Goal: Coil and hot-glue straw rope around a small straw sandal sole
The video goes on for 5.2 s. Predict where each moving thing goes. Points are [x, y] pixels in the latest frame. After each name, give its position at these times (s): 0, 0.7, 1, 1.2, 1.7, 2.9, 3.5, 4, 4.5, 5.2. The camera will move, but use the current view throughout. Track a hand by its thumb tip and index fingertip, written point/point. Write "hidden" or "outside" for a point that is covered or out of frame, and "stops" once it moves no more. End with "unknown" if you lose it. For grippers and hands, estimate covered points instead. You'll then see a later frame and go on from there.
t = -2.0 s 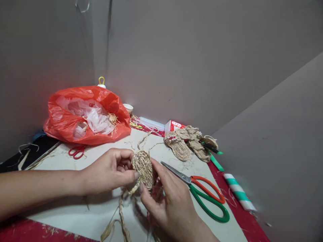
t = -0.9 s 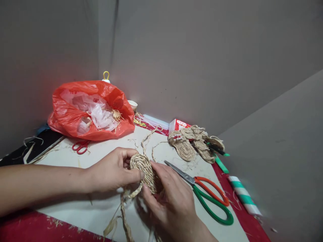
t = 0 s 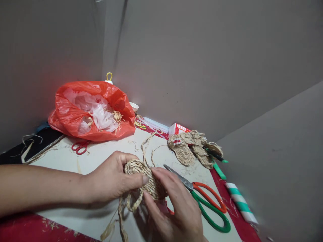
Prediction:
coiled straw sandal sole with trailing rope: [144, 179] [143, 182] [144, 176] [143, 177] [151, 172] [151, 178] [151, 176] [153, 176] [156, 172] [155, 205]
left hand: [149, 183]/[143, 184] [149, 184]/[141, 187] [150, 178]/[145, 181] [150, 179]/[146, 183] [153, 183]/[145, 177] [142, 183]/[137, 189] [142, 179]/[141, 187] [145, 179]/[145, 186] [147, 190]/[147, 180] [168, 201]/[149, 185]
right hand: [151, 190]/[154, 173] [152, 193]/[150, 180] [151, 192]/[154, 166] [152, 192]/[152, 166] [156, 180]/[154, 176] [147, 181]/[147, 188] [147, 181]/[153, 193] [150, 184]/[151, 186] [150, 180]/[150, 183] [191, 217]/[169, 206]

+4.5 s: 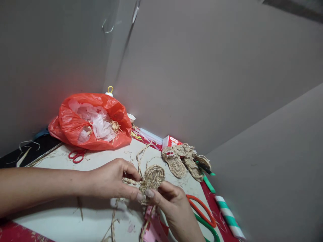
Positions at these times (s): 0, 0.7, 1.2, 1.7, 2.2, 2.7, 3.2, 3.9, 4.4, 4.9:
coiled straw sandal sole with trailing rope: [151, 183] [150, 213] [105, 220] [116, 198] [106, 209] stops
left hand: [143, 200]/[143, 190] [163, 205]/[147, 194] outside/[111, 227] [105, 217]/[115, 210] [173, 191]/[173, 193] [249, 184]/[222, 189] [192, 155]/[189, 170] [207, 148]/[179, 170] [200, 149]/[175, 171] [213, 186]/[167, 209]
right hand: [147, 190]/[146, 193] [181, 224]/[163, 212] outside outside [183, 197]/[186, 171] [207, 171]/[214, 135] [186, 158]/[183, 121] [185, 141]/[192, 103] [176, 158]/[179, 144] [216, 184]/[211, 189]

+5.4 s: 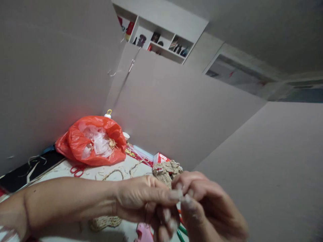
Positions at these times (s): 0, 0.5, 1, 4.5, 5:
coiled straw sandal sole with trailing rope: [105, 222] [105, 222] [105, 222] [123, 198] [123, 197]
pink hot glue gun: [144, 234] [144, 234] [144, 234] [163, 217] hidden
left hand: [172, 188]/[163, 216] [160, 141]/[143, 159] [148, 177]/[152, 170] [133, 200]/[133, 201] [134, 198]/[133, 201]
right hand: [187, 194]/[190, 201] [117, 229]/[117, 203] [118, 225]/[114, 202] [152, 223]/[143, 221] unknown

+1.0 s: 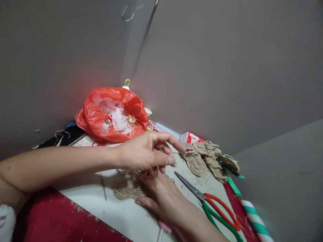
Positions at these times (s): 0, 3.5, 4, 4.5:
coiled straw sandal sole with trailing rope: [130, 190] [150, 176] [150, 175] [149, 172]
pink hot glue gun: [166, 225] [193, 213] hidden hidden
left hand: [184, 165]/[191, 155] [157, 182]/[157, 182] [158, 180]/[157, 182] [156, 177]/[157, 178]
right hand: [139, 200]/[135, 179] [182, 211]/[169, 205] unknown

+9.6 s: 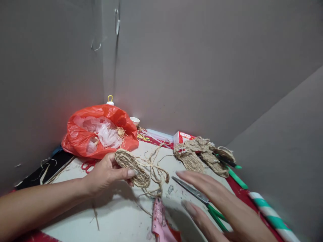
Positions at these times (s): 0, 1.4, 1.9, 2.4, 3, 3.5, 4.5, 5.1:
coiled straw sandal sole with trailing rope: [132, 168] [136, 175] [137, 176] [136, 175] [136, 172] [136, 173] [139, 182] [140, 187]
left hand: [137, 173]/[135, 173] [140, 179]/[140, 178] [140, 178]/[143, 178] [139, 176]/[142, 172] [140, 173]/[140, 169] [138, 175]/[137, 171] [140, 185]/[145, 165] [142, 186]/[147, 181]
right hand: [191, 206]/[181, 178] [163, 195]/[156, 188] [164, 194]/[157, 187] [163, 196]/[157, 187] [152, 193]/[156, 179] [151, 192]/[155, 181] [159, 195]/[156, 179] [154, 199]/[151, 184]

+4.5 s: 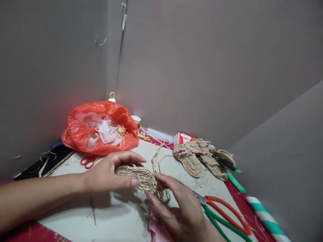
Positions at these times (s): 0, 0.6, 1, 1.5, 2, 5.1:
coiled straw sandal sole with trailing rope: [137, 179] [138, 184] [138, 184] [133, 183] [133, 179] [134, 189]
pink hot glue gun: [158, 227] [158, 227] [158, 227] [158, 227] [158, 227] [196, 214]
left hand: [138, 182]/[144, 162] [140, 184]/[146, 178] [138, 185]/[146, 177] [141, 188]/[142, 187] [142, 181]/[142, 178] [141, 187]/[142, 183]
right hand: [157, 193]/[155, 177] [152, 196]/[150, 182] [151, 197]/[149, 182] [149, 198]/[144, 182] [152, 197]/[148, 179] [181, 231]/[156, 217]

